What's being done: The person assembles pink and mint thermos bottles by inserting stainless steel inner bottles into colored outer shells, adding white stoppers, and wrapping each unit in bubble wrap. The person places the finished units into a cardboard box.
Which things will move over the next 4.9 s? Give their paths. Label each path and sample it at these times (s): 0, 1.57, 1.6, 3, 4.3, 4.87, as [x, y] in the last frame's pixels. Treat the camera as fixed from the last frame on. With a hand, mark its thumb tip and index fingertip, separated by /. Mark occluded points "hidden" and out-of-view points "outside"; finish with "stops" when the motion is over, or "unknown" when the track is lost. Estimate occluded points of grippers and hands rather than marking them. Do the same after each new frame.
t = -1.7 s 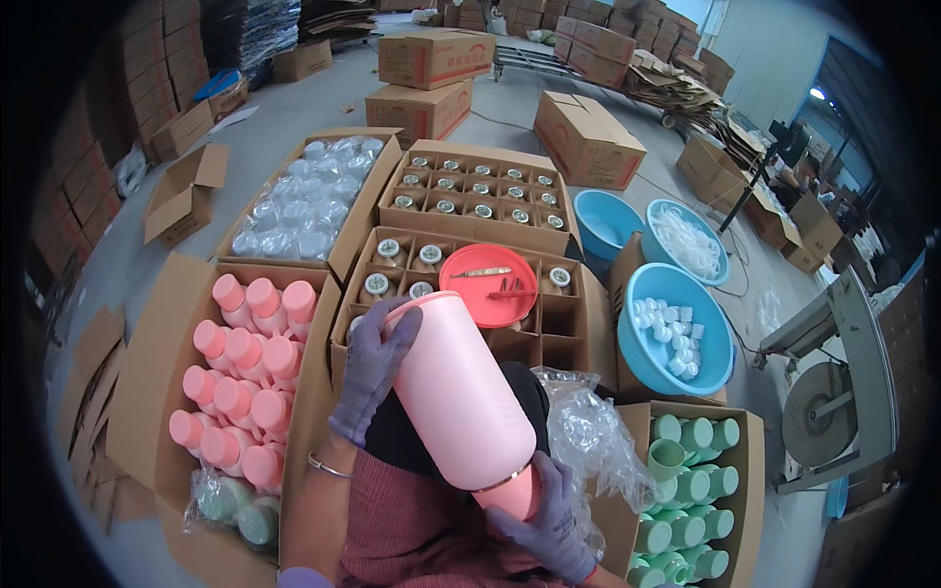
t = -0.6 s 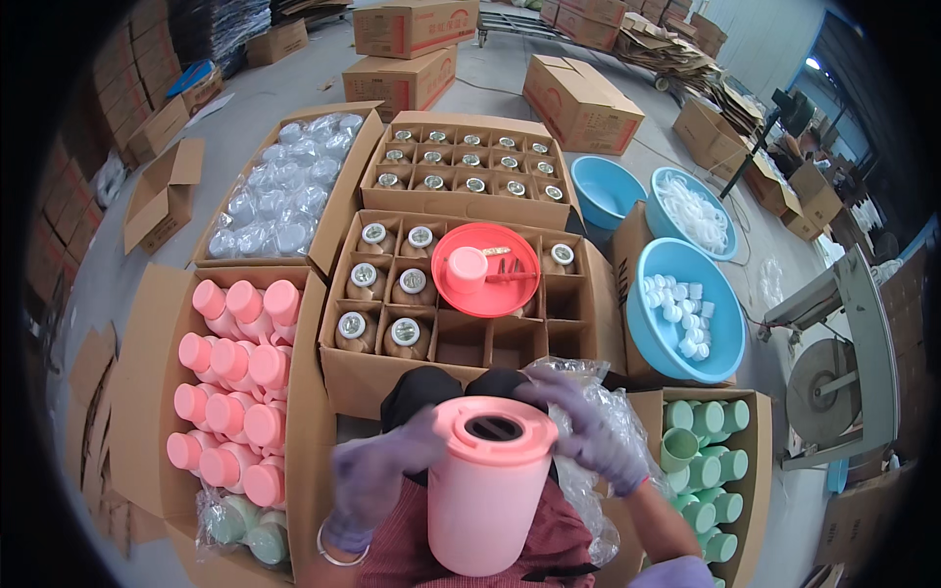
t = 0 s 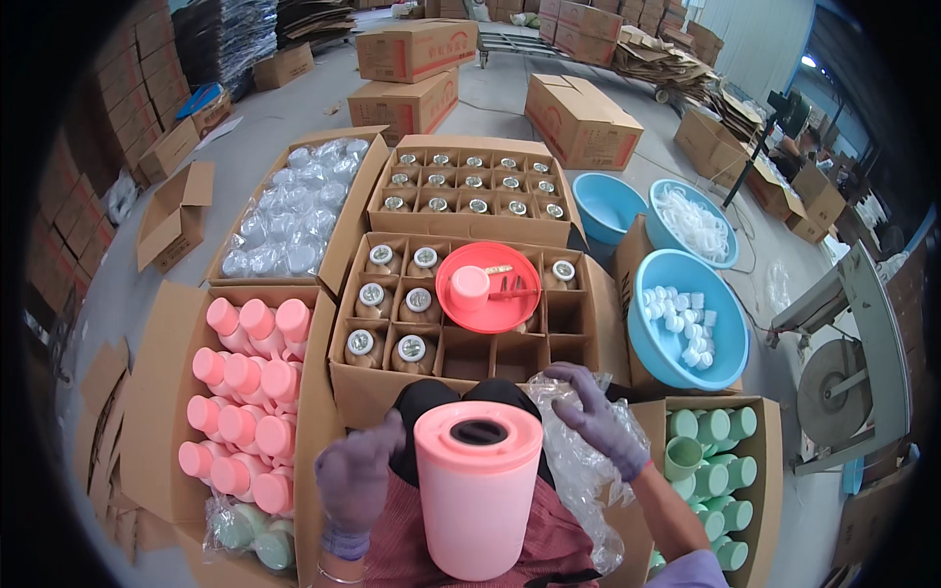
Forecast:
pink thermos shell: [478, 503] [478, 503] [478, 503] [478, 503] [514, 535] [523, 505]
pink base with black plug: [478, 434] [445, 321] [445, 318] [414, 387] [594, 512] [624, 496]
silver inner bottle: hidden [518, 321] [517, 319] [470, 460] hidden hidden
left hand: [379, 434]/[402, 411] [443, 333]/[427, 309] [446, 331]/[432, 306] [392, 401]/[400, 385] [464, 557]/[464, 510] [482, 515]/[496, 501]
right hand: [546, 414]/[546, 372] [518, 330]/[519, 304] [518, 331]/[519, 303] [473, 414]/[476, 413] [589, 493]/[578, 461] [613, 459]/[590, 436]

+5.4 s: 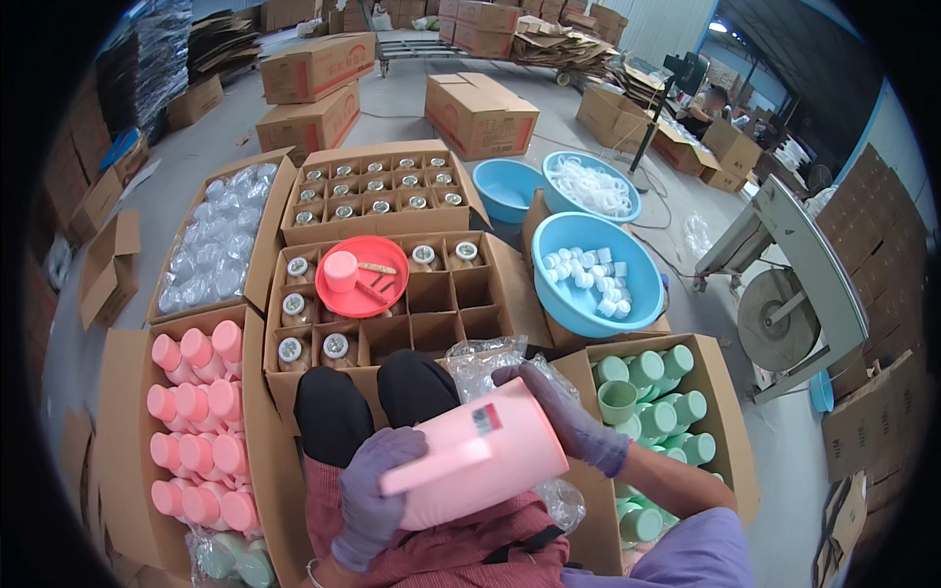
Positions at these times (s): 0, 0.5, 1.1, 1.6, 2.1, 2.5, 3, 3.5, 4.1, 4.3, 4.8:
pink thermos shell: [470, 459] [437, 552] [356, 517] [288, 436] [289, 390] [249, 383] [267, 351] [250, 386] [259, 383] [300, 453] [411, 501]
pink cup cap: [341, 270] [341, 270] [341, 270] [341, 270] [341, 270] [336, 266] [327, 283] [388, 295] [387, 418] hidden hidden
pink base with black plug: [544, 423] [452, 513] [335, 454] [225, 414] [203, 388] [183, 399] [155, 416] [127, 434] [159, 349] [234, 391] [394, 434]
white stopper: hidden hidden hidden hidden [373, 334] [294, 315] hidden hidden hidden hidden hidden
left hand: [406, 467]/[417, 449] [443, 488]/[462, 468] [301, 520]/[307, 501] [266, 482]/[272, 468] [278, 433]/[278, 419] [247, 423]/[247, 413] [261, 403]/[261, 386] [281, 418]/[272, 401] [236, 412]/[227, 388] [256, 456]/[250, 431] [339, 479]/[354, 467]
right hand: [517, 382]/[497, 377] [480, 519]/[450, 502] [448, 380]/[437, 364] [599, 309]/[607, 302] [363, 332]/[378, 327] [332, 281]/[338, 252] [324, 309]/[326, 246] [385, 322]/[381, 258] [360, 359]/[352, 391] [364, 301]/[368, 294] [362, 300]/[356, 293]

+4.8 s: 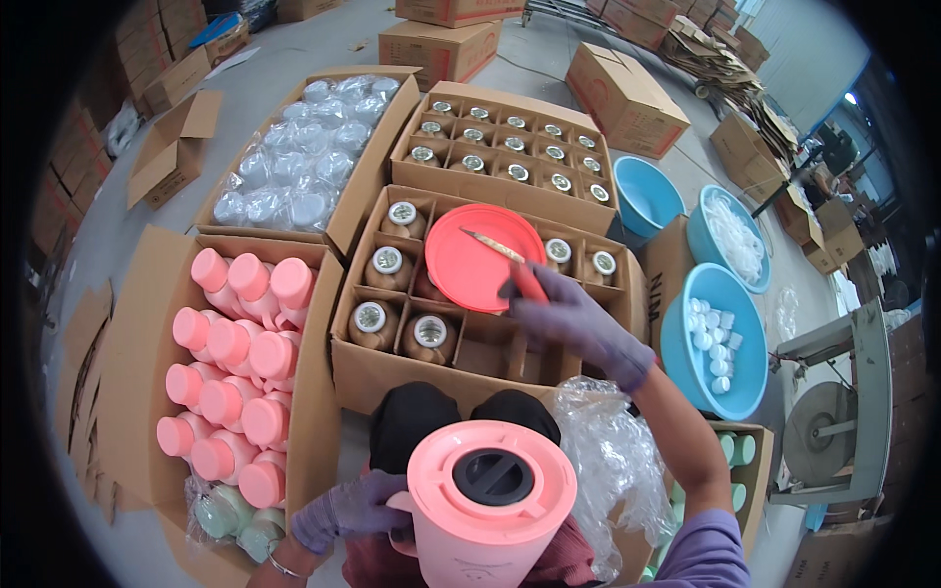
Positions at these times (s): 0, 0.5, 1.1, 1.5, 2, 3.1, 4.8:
pink thermos shell: [482, 547] [508, 578] [515, 551] [482, 501] [506, 553] [506, 553] [601, 516]
pink cup cap: hidden hidden hidden [477, 400] [531, 495] [531, 495] [720, 466]
pink base with black plug: [491, 479] [548, 579] [572, 495] hidden hidden hidden hidden
red pronged wrench: [525, 285] outside [615, 309] [544, 289] [494, 276] stops
clear plastic bag: hidden hidden hidden hidden hidden [661, 339] [617, 541]
left hand: [413, 517]/[429, 500] [524, 524]/[544, 504] [461, 556]/[481, 499] [469, 576]/[517, 557] [409, 579]/[450, 557] [522, 330]/[522, 324] [486, 487]/[474, 488]
right hand: [511, 320]/[500, 301] outside [565, 335]/[568, 344] [509, 266]/[508, 264] [682, 442]/[684, 438] [546, 352]/[572, 292] [685, 584]/[687, 587]

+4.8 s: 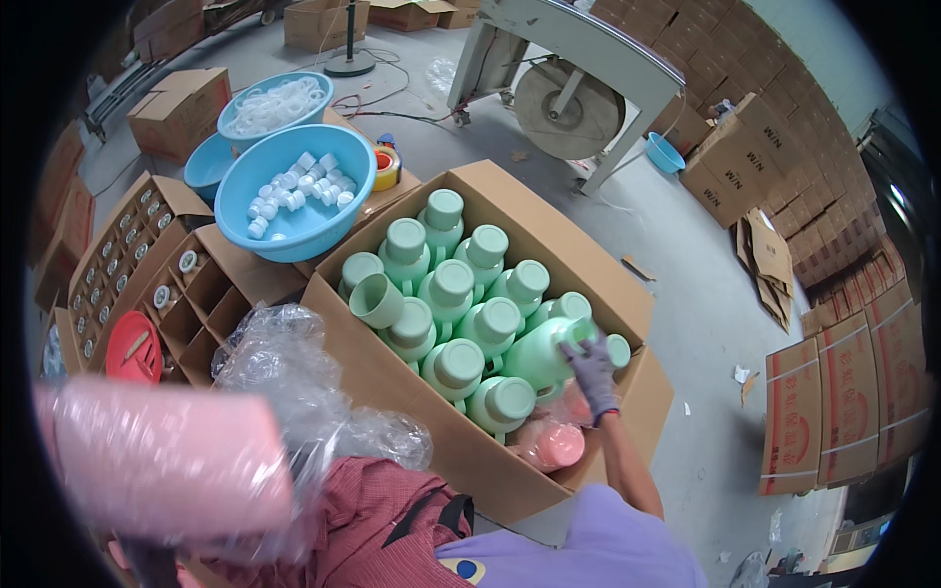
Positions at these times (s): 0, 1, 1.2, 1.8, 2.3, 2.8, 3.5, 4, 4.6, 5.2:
pink thermos shell: [176, 459] [535, 341] [545, 345] [530, 358] [498, 390] stops
pink cup cap: hidden [551, 298] [558, 300] [525, 348] [518, 369] stops
clear plastic bag: [191, 467] [535, 341] [544, 345] [525, 356] [508, 358] stops
mint thermos shell: [544, 353] [165, 449] [228, 514] [198, 521] [175, 541] [125, 523] stops
mint base with black plug: hidden [91, 384] [165, 501] [172, 493] [189, 485] [173, 465] [173, 465] [129, 410] [113, 402] [95, 391]
silver inner bottle: [188, 263] [188, 263] [188, 263] [188, 263] [188, 263] [188, 263] [188, 263] [188, 263] [220, 261] [93, 360]
left hand: [180, 495]/[174, 502] [126, 443]/[126, 438] [140, 492]/[155, 503] [152, 485]/[173, 472] [154, 508]/[163, 480] [157, 568]/[170, 528] [152, 536]/[144, 497] [131, 423]/[127, 399] [119, 416]/[118, 410] [146, 381]/[121, 358]
right hand: [564, 347]/[577, 344] [351, 481]/[336, 458] [533, 363]/[541, 362] [527, 389]/[533, 386] [191, 475]/[175, 459] [172, 448]/[157, 402] [190, 423]/[169, 385] [131, 372]/[125, 359] [223, 272]/[212, 249] [148, 432]/[96, 383]

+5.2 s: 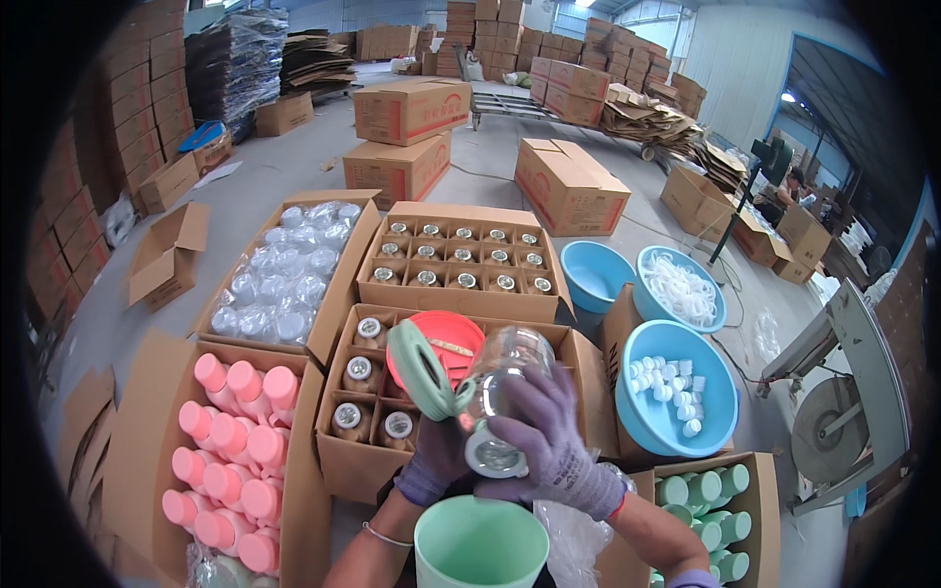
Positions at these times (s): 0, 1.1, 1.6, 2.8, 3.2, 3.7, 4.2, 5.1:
mint thermos shell: [481, 551] outside outside outside outside outside outside outside
mint base with black plug: [421, 370] [465, 531] [486, 565] outside outside outside outside [477, 557]
left hand: [496, 435]/[482, 388] [442, 565]/[456, 529] [466, 529]/[463, 493] outside/[462, 579] outside/[475, 587] outside/[440, 585] [449, 580]/[435, 567] outside/[411, 561]
right hand: [485, 490]/[492, 417] [510, 504]/[474, 497] outside [514, 575]/[478, 542] [477, 564]/[447, 547] [477, 549]/[449, 534] [499, 549]/[463, 553] outside/[490, 533]

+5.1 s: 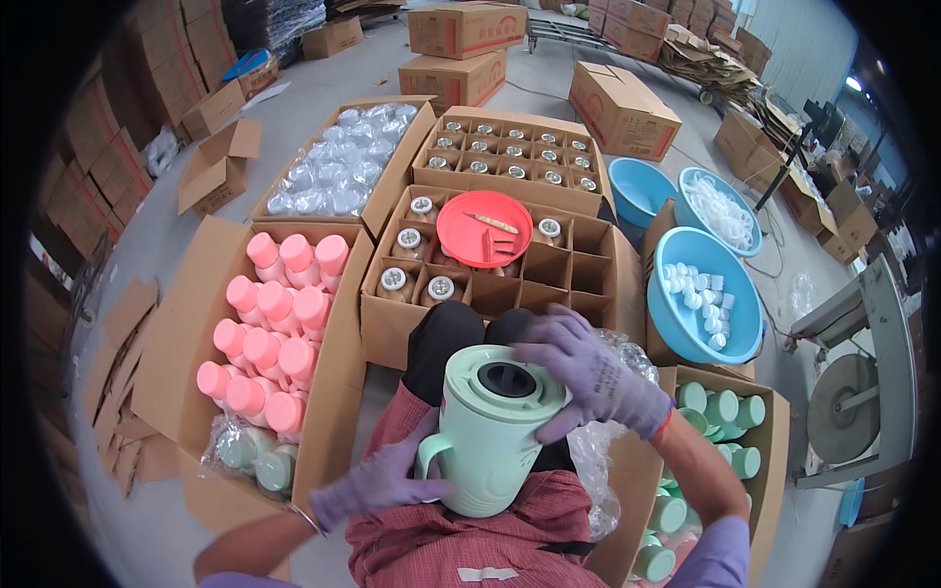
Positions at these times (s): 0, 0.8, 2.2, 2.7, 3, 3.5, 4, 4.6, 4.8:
mint thermos shell: [490, 441] [482, 481] [408, 322] [417, 333] [434, 344] [447, 336] [417, 340] [473, 443] [473, 443]
mint base with black plug: [506, 382] [531, 447] [323, 307] hidden hidden hidden [304, 330] hidden hidden
white stopper: hidden hidden [671, 275] [591, 341] [539, 380] [550, 388] hidden hidden hidden
mint cup cap: [688, 428] [688, 428] [688, 428] [688, 428] [688, 428] [615, 388] [543, 341] [474, 350] [474, 350]
left hand: [452, 466]/[440, 397] [469, 419]/[484, 412] [345, 363]/[367, 356] [363, 389]/[378, 380] [376, 381]/[392, 381] [379, 364]/[389, 380] [393, 385]/[412, 368] [375, 377]/[393, 352] [448, 300]/[460, 278]
right hand: [538, 437]/[522, 358] [525, 528]/[482, 446] [676, 289]/[676, 269] [528, 354]/[531, 340] [588, 366]/[596, 359] [616, 428]/[642, 388] [531, 294]/[514, 298] [614, 353]/[639, 349] [569, 328]/[582, 315]

